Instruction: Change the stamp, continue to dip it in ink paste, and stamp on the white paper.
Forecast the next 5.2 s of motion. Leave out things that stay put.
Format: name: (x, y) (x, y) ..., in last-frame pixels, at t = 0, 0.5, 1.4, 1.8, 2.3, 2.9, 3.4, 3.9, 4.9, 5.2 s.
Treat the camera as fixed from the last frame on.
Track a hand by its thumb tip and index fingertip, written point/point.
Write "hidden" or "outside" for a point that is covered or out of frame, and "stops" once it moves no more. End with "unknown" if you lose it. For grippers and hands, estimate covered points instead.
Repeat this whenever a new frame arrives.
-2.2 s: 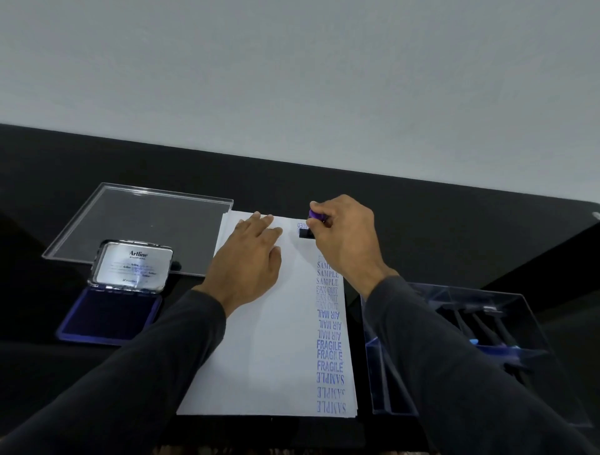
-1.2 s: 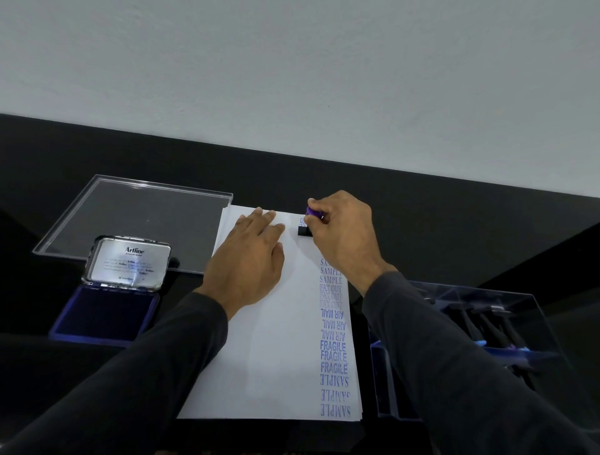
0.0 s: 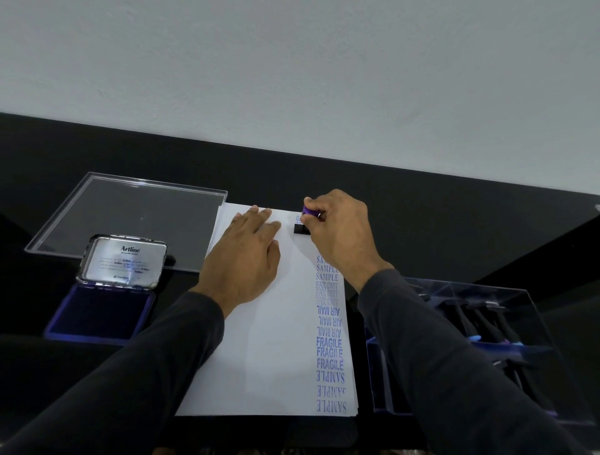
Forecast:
black rubber stamp with purple cap: (307, 220) (307, 221) (307, 221) (307, 221) (306, 221) (341, 215) (340, 215) (342, 214) (220, 237) (134, 274)
left hand: (276, 237)/(275, 217) (275, 237)/(275, 217) (274, 238)/(275, 217) (274, 237)/(274, 217) (275, 237)/(275, 218) (274, 237)/(275, 218) (276, 239)/(275, 219) (276, 241)/(274, 221) (118, 284)/(116, 244) (48, 328)/(39, 280)
right hand: (304, 212)/(309, 198) (304, 214)/(309, 200) (303, 214)/(309, 200) (303, 214)/(308, 199) (304, 213)/(308, 198) (357, 219)/(352, 211) (355, 222)/(350, 212) (357, 220)/(353, 210) (246, 225)/(234, 220) (161, 262)/(151, 245)

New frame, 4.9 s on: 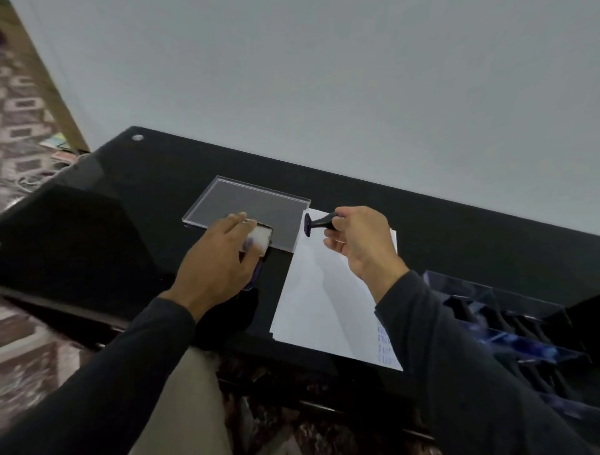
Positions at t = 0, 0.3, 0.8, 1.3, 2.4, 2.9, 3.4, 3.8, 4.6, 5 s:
black rubber stamp with purple cap: (321, 222) (269, 236) (226, 246) (225, 255) (227, 257) (222, 255) (225, 257) stops
left hand: (255, 242)/(253, 219) (209, 263)/(205, 234) (194, 277)/(187, 253) stops
right hand: (340, 217)/(333, 212) (286, 231)/(283, 219) (230, 245)/(225, 232) (228, 254)/(224, 243) (228, 258)/(225, 245) (226, 249)/(222, 238) (227, 254)/(225, 239) (228, 256)/(225, 243) (226, 252)/(224, 241) (225, 257)/(224, 244)

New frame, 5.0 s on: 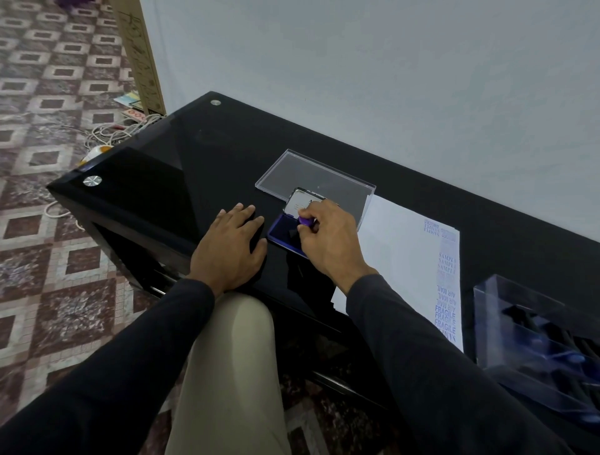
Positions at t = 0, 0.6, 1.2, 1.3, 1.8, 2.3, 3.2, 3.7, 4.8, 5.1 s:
black rubber stamp with purple cap: (302, 226) (302, 225) (302, 225) (303, 225) (299, 224) (329, 218) (464, 228) (449, 224) (440, 227) (440, 227)
left hand: (264, 239)/(260, 216) (264, 238)/(259, 215) (264, 238)/(260, 215) (265, 238)/(260, 216) (264, 239)/(259, 216) (275, 232)/(269, 206) (409, 235)/(408, 217) (413, 231)/(410, 215) stops
right hand: (301, 224)/(302, 212) (303, 224)/(301, 211) (302, 224)/(301, 213) (303, 225)/(301, 215) (304, 218)/(302, 213) (327, 217)/(329, 202) (466, 222)/(473, 210) (453, 217)/(458, 206) (442, 220)/(447, 211) (440, 224)/(445, 217)

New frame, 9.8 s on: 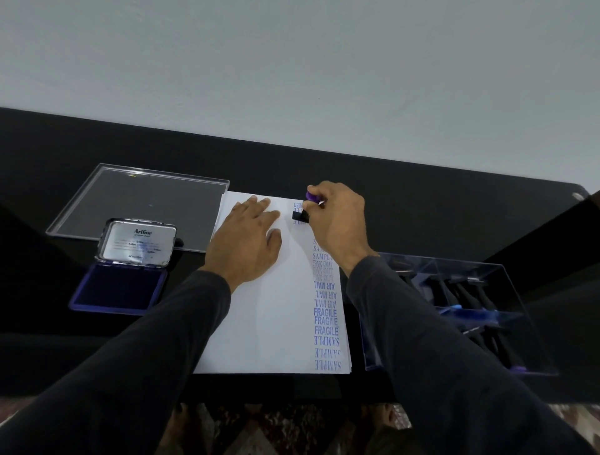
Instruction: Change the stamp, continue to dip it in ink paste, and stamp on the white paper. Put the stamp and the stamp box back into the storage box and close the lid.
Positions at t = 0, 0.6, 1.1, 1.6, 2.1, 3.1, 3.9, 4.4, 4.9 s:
black rubber stamp with purple cap: (307, 207) (331, 210) (382, 241) (395, 284) (381, 284) hidden (393, 292) stops
left hand: (278, 228)/(273, 209) (275, 229)/(273, 210) (315, 251)/(307, 228) (346, 293)/(342, 271) (345, 293)/(340, 272) (345, 292)/(340, 267) (158, 298)/(152, 264) (91, 314)/(68, 268) (90, 310)/(72, 270)
right hand: (308, 200)/(310, 192) (344, 202)/(347, 193) (400, 233)/(403, 226) (397, 289)/(405, 281) (396, 288)/(398, 287) (387, 284)/(386, 290) (217, 290)/(230, 254) (125, 298)/(138, 258) (143, 255)/(157, 215)

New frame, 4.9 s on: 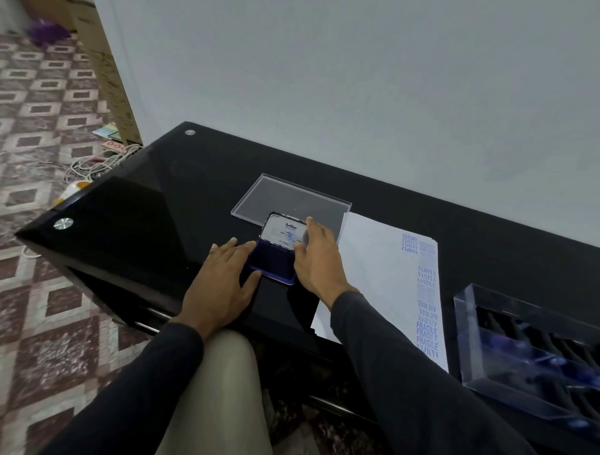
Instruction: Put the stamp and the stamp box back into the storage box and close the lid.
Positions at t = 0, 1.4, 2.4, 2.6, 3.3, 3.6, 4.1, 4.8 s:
Artline ink pad with hinged lid: (279, 247) (275, 261) (369, 279) (430, 300) (516, 359) (514, 362) (510, 365) (509, 376)
left hand: (258, 270)/(252, 239) (247, 255)/(243, 242) (352, 272)/(350, 262) (411, 289)/(406, 268) (517, 378)/(498, 322) (514, 377)/(507, 329) (497, 368)/(502, 335) (484, 375)/(489, 382)
right hand: (298, 242)/(311, 216) (285, 270)/(300, 256) (387, 274)/(401, 269) (455, 299)/(466, 296) (543, 363)/(546, 370) (528, 370)/(529, 372) (518, 374)/(528, 370) (531, 374)/(527, 382)

